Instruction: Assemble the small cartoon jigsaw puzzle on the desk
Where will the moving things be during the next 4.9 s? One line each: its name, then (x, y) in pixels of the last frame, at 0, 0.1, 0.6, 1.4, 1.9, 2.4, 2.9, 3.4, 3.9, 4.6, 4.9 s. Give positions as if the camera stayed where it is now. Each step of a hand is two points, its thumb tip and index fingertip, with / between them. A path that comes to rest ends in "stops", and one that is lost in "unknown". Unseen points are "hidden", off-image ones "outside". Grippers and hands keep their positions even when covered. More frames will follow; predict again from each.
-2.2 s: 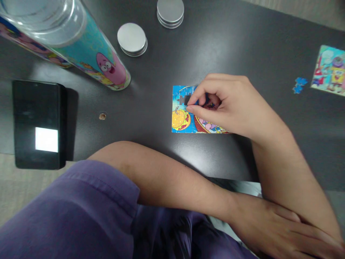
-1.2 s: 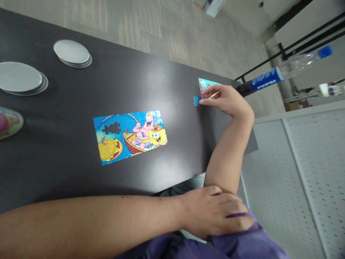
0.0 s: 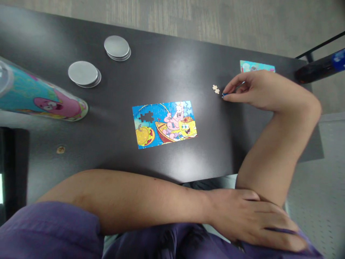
small blue jigsaw piece: (224, 96) (224, 96) (218, 89) (207, 76) (184, 96) (161, 111) (156, 116) (158, 117) (159, 118) hidden hidden
small blue jigsaw piece: (216, 89) (216, 89) (216, 89) (216, 89) (216, 89) (216, 89) (216, 89) (216, 89) (215, 90) (214, 91) (177, 102)
left hand: (262, 221)/(298, 247) (263, 225)/(299, 247) (256, 252)/(296, 237) (210, 153)/(191, 116) (202, 148)/(190, 113) (147, 121)/(145, 112) (152, 126)/(151, 112) (150, 126)/(151, 113) (150, 124)/(150, 111) (151, 120)/(151, 108) (170, 121)/(162, 115)
right hand: (228, 102)/(225, 96) (228, 103)/(225, 97) (219, 98)/(215, 94) (205, 80)/(205, 72) (178, 105)/(181, 92) (161, 117)/(164, 111) (156, 118)/(154, 118) (154, 119)/(155, 115) (166, 98)/(172, 95) (208, 98)/(218, 92) (178, 105)/(184, 105)

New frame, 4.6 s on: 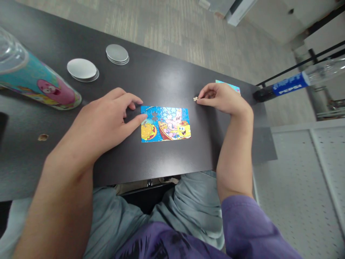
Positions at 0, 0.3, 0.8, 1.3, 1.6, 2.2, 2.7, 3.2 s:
small blue jigsaw piece: (196, 99) (165, 101) (155, 111) (154, 109) (152, 109) (151, 113) (152, 113) hidden
left hand: (141, 117)/(142, 107) (159, 115)/(152, 112) (171, 118)/(151, 116) (153, 113)/(155, 112) (145, 111)/(154, 102) (140, 117)/(146, 109) (140, 118)/(146, 109) (137, 111)/(145, 107)
right hand: (191, 104)/(199, 101) (166, 104)/(171, 104) (160, 115)/(158, 119) (153, 115)/(159, 102) (151, 115)/(150, 104) (151, 117)/(155, 113) (155, 115)/(154, 114) (164, 86)/(174, 89)

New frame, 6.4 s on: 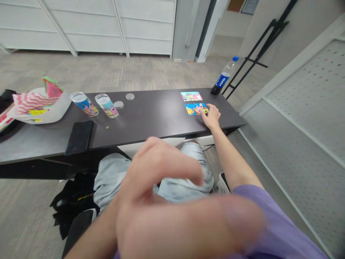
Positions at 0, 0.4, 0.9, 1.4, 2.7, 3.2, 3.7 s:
turquoise cartoon characters jigsaw puzzle: (191, 96) (191, 96) (190, 96) (172, 102) hidden (153, 118) (152, 117)
right hand: (200, 110)/(204, 104) (197, 111)/(198, 106) (183, 99)/(188, 96) (159, 109)/(167, 103) (160, 123)/(161, 113) stops

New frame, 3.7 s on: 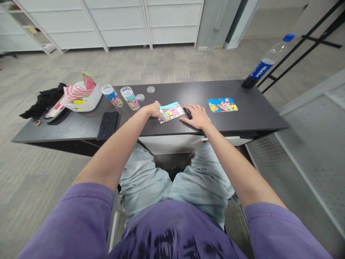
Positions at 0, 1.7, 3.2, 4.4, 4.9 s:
left hand: (168, 115)/(162, 112) (167, 113)/(165, 107) (182, 119)/(173, 103) unknown

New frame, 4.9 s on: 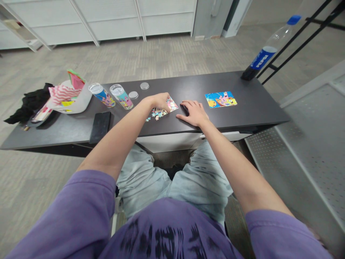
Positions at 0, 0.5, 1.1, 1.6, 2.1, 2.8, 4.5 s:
left hand: (168, 114)/(170, 102) (169, 109)/(169, 99) (179, 110)/(167, 96) (178, 112)/(171, 103) unknown
right hand: (176, 115)/(179, 104) (175, 114)/(179, 104) (175, 115)/(179, 104) (175, 115)/(179, 105) (176, 115)/(179, 105) (174, 113)/(175, 106) (169, 108)/(167, 105)

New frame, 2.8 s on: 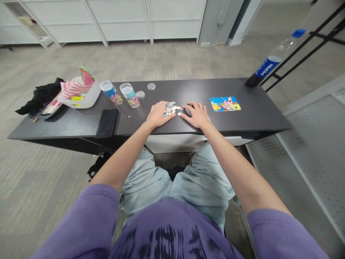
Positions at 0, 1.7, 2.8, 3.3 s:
left hand: (173, 116)/(170, 105) (171, 114)/(170, 105) (158, 97)/(160, 92) (170, 117)/(168, 106)
right hand: (179, 115)/(180, 108) (174, 109)/(172, 106) (161, 111)/(165, 104) (166, 109)/(168, 107)

